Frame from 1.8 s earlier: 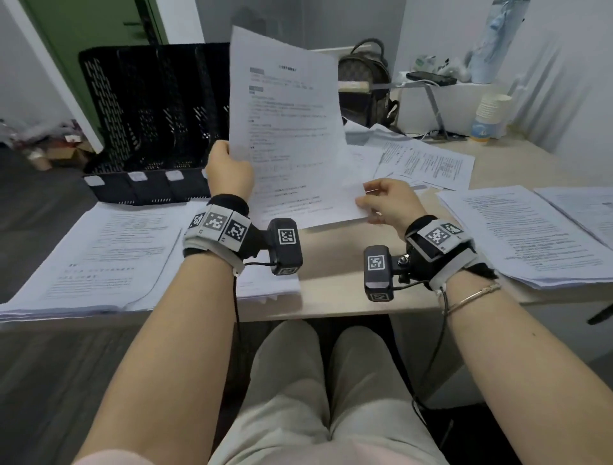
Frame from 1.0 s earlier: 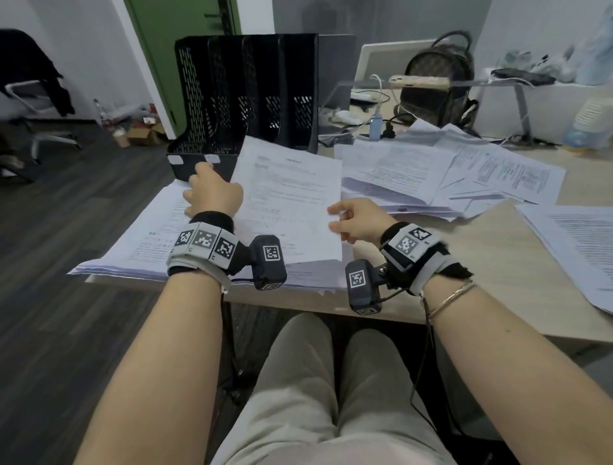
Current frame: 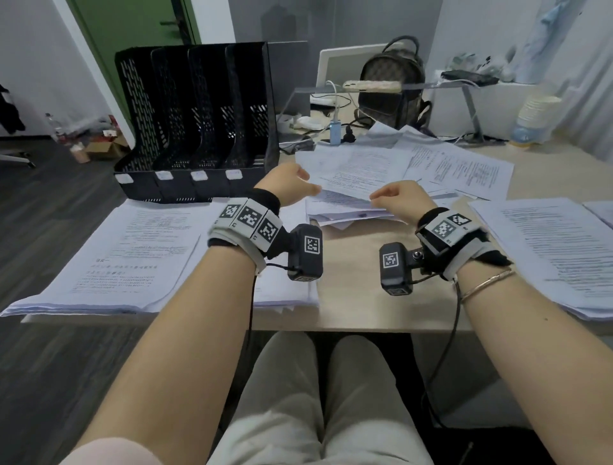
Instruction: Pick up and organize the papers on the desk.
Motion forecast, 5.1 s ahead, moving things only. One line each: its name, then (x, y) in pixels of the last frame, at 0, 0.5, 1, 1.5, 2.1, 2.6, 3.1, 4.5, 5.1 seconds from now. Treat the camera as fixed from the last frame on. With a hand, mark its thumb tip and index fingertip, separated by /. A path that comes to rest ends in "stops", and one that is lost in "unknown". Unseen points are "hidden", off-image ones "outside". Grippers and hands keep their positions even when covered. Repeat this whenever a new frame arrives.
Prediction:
printed sheet with table: (460, 170) (460, 170) (460, 170) (455, 165) (444, 169) (442, 163) (406, 140) (423, 150) (430, 145)
left hand: (319, 184)/(307, 176) (341, 190)/(327, 170) (390, 223)/(375, 189) (408, 229)/(386, 199) (406, 234)/(386, 196) (407, 223)/(380, 200) (392, 132)/(391, 152) (374, 74)/(384, 59) (384, 174)/(367, 124)
right hand: (374, 199)/(369, 199) (365, 214)/(374, 209) (420, 180)/(422, 190) (444, 199)/(470, 184) (406, 210)/(404, 200) (423, 186)/(440, 180) (402, 181)/(409, 154) (496, 136)/(478, 118) (498, 179)/(490, 165)

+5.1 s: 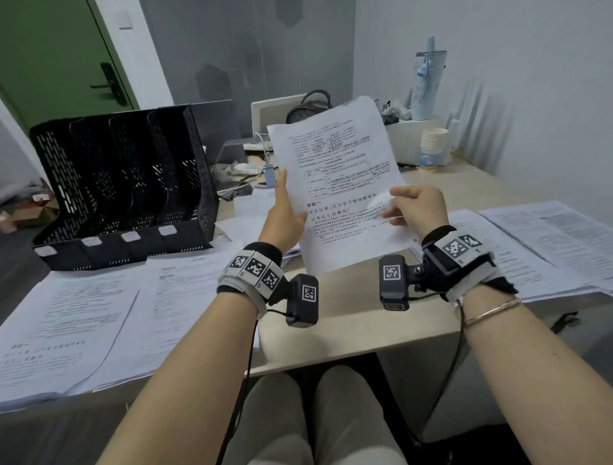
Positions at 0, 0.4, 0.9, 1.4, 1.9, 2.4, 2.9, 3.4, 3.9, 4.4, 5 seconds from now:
printed sheet with table: (338, 182) (307, 191) (270, 171) (314, 206) (251, 199) (148, 193) (73, 240) (53, 291) (69, 323) stops
left hand: (303, 212)/(281, 171) (272, 227)/(279, 200) (262, 223)/(255, 189) (276, 256)/(277, 221) (208, 263)/(209, 219) (113, 263)/(102, 232) outside outside (39, 288)/(40, 278) (183, 231)/(183, 225) (251, 239)/(251, 232)
right hand: (397, 204)/(390, 193) (389, 223)/(383, 207) (383, 237)/(383, 221) (375, 239)/(384, 231) (321, 243)/(315, 245) (234, 231)/(225, 218) (141, 251)/(133, 219) (106, 301)/(104, 287) (118, 302)/(118, 294) (246, 246)/(242, 242) (327, 232)/(334, 224)

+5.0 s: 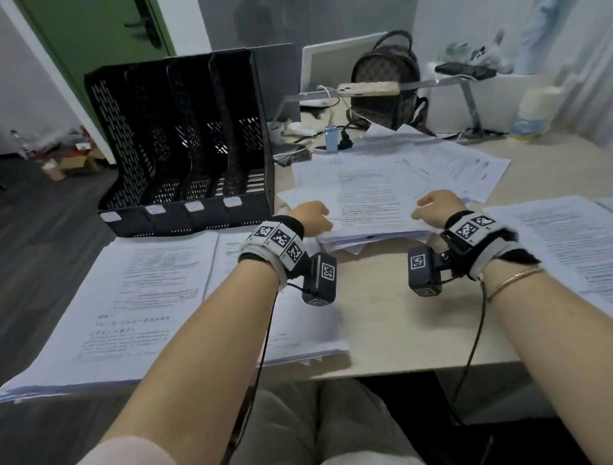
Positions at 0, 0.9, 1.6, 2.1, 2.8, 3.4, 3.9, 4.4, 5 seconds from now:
sheet of dense text: (369, 199) (431, 187) (454, 117) (459, 110) (336, 133) (346, 165) (508, 165) outside (605, 259)
left hand: (329, 221)/(325, 211) (375, 218)/(360, 218) (385, 162)/(394, 151) (353, 146)/(356, 156) (276, 206)/(288, 219) (298, 206)/(294, 187) (454, 197)/(457, 164) (599, 236)/(573, 211) (563, 255)/(544, 243)
right hand: (411, 216)/(418, 206) (490, 182)/(483, 183) (556, 159)/(564, 134) (517, 168)/(522, 135) (427, 223)/(418, 200) (444, 211)/(434, 199) (574, 216)/(558, 209) outside outside

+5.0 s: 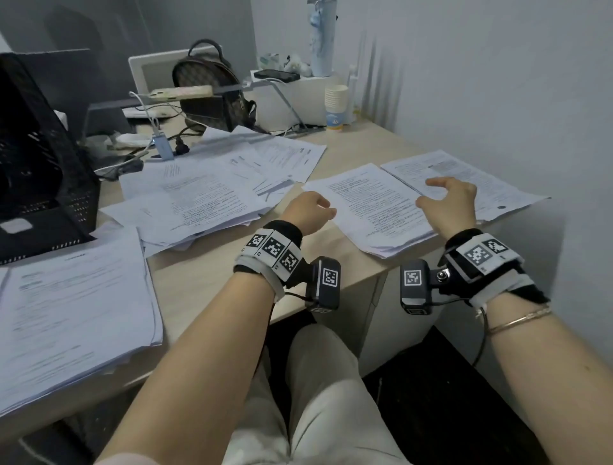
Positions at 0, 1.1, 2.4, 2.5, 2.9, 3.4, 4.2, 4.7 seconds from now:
sheet of dense text: (206, 201) (206, 201) (215, 189) (216, 188) (218, 207) (214, 212) outside (27, 176)
left hand: (334, 206)/(328, 202) (141, 228)/(140, 224) (216, 236)/(214, 229) (200, 209)/(201, 211) (179, 222)/(181, 229) (158, 234)/(184, 223) outside outside
right hand: (419, 199)/(425, 182) (219, 238)/(229, 235) (247, 188)/(248, 169) (244, 198)/(234, 186) (255, 229)/(233, 239) (250, 226)/(230, 233) (226, 225)/(220, 228) (241, 217)/(241, 229)

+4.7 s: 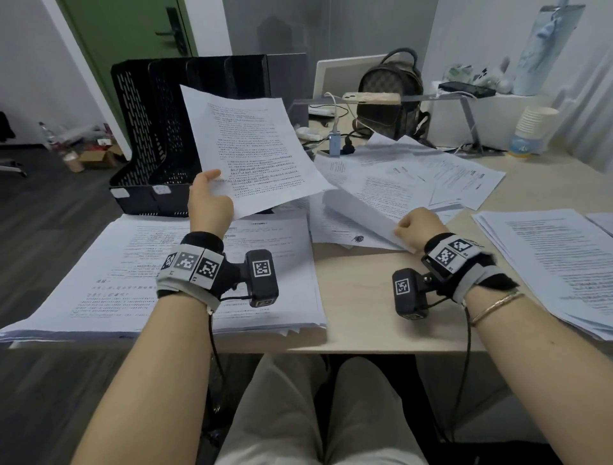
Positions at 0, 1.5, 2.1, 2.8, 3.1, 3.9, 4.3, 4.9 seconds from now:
sheet of dense text: (254, 153) (358, 229) (354, 194) (454, 193) (466, 168) outside (591, 263) (580, 266)
printed text sheet: (374, 203) (371, 244) (343, 193) (461, 198) (469, 172) outside (603, 271) hidden
left hand: (215, 208)/(219, 172) (331, 253)/(321, 249) (297, 234)/(303, 222) (390, 223)/(393, 212) (421, 208)/(416, 197) (601, 232)/(563, 194) (581, 292)/(558, 285) (475, 221)/(467, 210)
right hand: (405, 230)/(405, 243) (387, 277)/(374, 269) (415, 249)/(409, 242) (548, 206)/(545, 193) (596, 217)/(574, 202) outside outside (563, 240)/(558, 227)

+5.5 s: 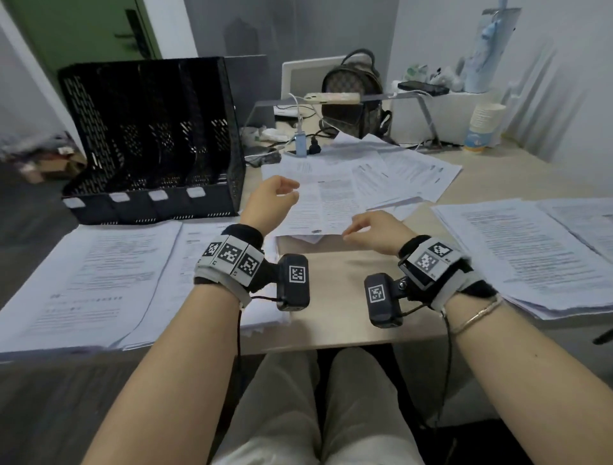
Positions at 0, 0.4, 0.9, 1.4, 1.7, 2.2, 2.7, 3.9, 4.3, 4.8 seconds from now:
creased sheet with small picture: (324, 201) (319, 196) (345, 223) (242, 133) (183, 125) (322, 112) (367, 143) outside outside outside
left hand: (295, 191)/(299, 185) (281, 194)/(276, 184) (308, 214)/(312, 240) (218, 215)/(224, 175) (200, 206)/(189, 168) (308, 199)/(304, 156) (334, 203)/(340, 172) (589, 211)/(555, 158) (573, 294)/(537, 251) (550, 299)/(526, 256)
right hand: (345, 237)/(344, 238) (348, 226)/(347, 224) (365, 243)/(379, 260) (369, 220)/(364, 213) (355, 221)/(350, 213) (365, 214)/(367, 175) (436, 203)/(432, 183) outside outside outside

